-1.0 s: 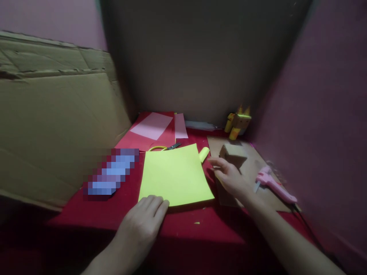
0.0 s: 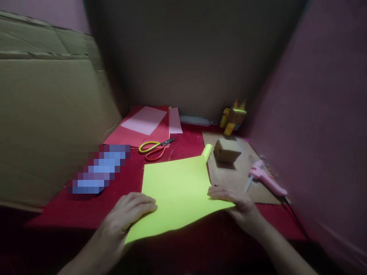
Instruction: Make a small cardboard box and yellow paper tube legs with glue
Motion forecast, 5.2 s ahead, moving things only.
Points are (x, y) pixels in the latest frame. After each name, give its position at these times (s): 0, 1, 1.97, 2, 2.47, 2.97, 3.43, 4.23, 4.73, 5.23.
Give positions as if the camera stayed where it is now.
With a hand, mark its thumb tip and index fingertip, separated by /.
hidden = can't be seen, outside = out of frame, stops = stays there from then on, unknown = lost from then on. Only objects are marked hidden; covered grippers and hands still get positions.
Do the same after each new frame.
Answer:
yellow paper sheet: (178, 195) (173, 190) (171, 187) (171, 187) (169, 186) (168, 186) (168, 186) (169, 184) stops
yellow paper tube: (206, 153) (206, 153) (197, 144) (197, 142) (205, 178) (200, 178) (200, 178) (201, 153) (195, 154) (195, 154)
left hand: (140, 218)/(156, 210) (143, 200)/(137, 207) (141, 200)/(133, 179) (141, 199)/(133, 179) (141, 200)/(137, 182) (141, 198)/(137, 182) (142, 197)/(137, 181) (145, 195)/(137, 174) (145, 191)/(133, 171) (148, 190)/(141, 171)
right hand: (223, 204)/(211, 199) (208, 191)/(206, 177) (201, 148)/(195, 145) (201, 146)/(195, 142) (199, 172)/(203, 158) (197, 176)/(199, 165) (196, 176)/(199, 163) (203, 153)/(202, 150) (201, 182)/(202, 168) (202, 182)/(200, 162)

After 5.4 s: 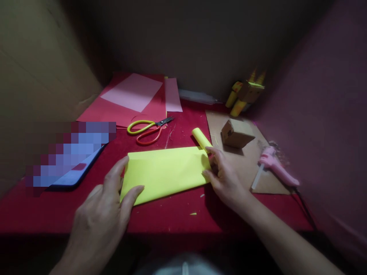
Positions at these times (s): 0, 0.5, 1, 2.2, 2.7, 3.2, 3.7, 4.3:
yellow paper tube: (201, 140) (201, 140) (201, 140) (201, 134) (204, 164) (204, 167) (205, 164) (204, 164)
left hand: (137, 182)/(127, 159) (138, 182)/(132, 158) (134, 176)/(128, 159) (203, 202)/(202, 175) stops
right hand: (206, 170)/(204, 150) (206, 168)/(199, 154) (205, 172)/(194, 170) (209, 142)/(204, 129) (210, 178)/(211, 160) (213, 187)/(204, 161) (213, 180)/(205, 160) (215, 181)/(205, 162)

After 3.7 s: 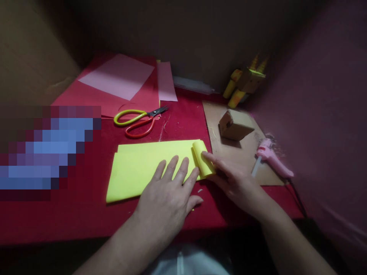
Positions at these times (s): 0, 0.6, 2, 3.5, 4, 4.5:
yellow paper sheet: (160, 169) (160, 168) (158, 172) hidden (152, 166) (159, 168)
yellow paper tube: (203, 158) (202, 158) (202, 161) hidden (210, 129) (201, 138)

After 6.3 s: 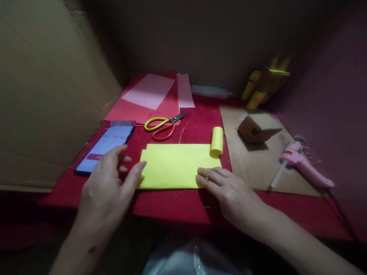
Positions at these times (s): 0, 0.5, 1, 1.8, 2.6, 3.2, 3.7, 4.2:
left hand: (150, 164)/(136, 150) (145, 177)/(143, 162) (145, 183)/(147, 170) (195, 231)/(174, 190) (179, 223)/(163, 188) (149, 200)/(139, 183) (152, 171)/(146, 156) (166, 131)/(163, 124)
right hand: (218, 185)/(197, 180) (210, 193)/(185, 182) (206, 194)/(185, 183) (225, 199)/(203, 183) (201, 222)/(208, 186) (228, 182)/(221, 165) (208, 156)/(202, 148) (193, 166)/(186, 148)

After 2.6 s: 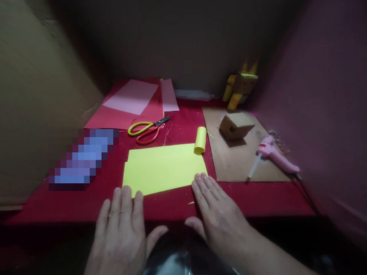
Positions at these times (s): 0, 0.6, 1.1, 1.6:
left hand: (164, 224)/(144, 191) (131, 204)/(121, 189) (135, 176)/(128, 161) (150, 134)/(146, 128)
right hand: (185, 219)/(191, 183) (208, 177)/(201, 163) (191, 155)/(186, 149) (177, 166)/(169, 149)

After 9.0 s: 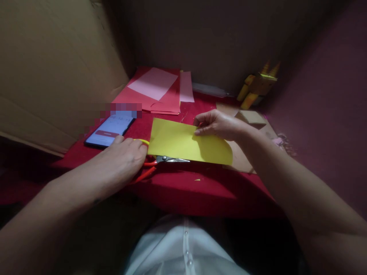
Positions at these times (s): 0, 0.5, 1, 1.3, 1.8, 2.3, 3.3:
yellow paper sheet: (190, 142) (193, 147) (214, 85) (206, 111) (209, 111) (207, 113) (210, 111)
scissors with yellow and red handles: (152, 161) (150, 160) (126, 155) (152, 182) (158, 183) (168, 169) hidden
left hand: (146, 162)/(142, 160) (150, 162)/(143, 162) (147, 162)/(143, 161) (168, 201)/(171, 187) (162, 175)/(163, 188) (168, 172)/(163, 184) unknown
right hand: (193, 135)/(198, 134) (201, 148)/(199, 143) (222, 94)/(220, 89) (219, 110)/(215, 105) (222, 111)/(219, 104) (221, 114)/(216, 106) (217, 118)/(216, 97)

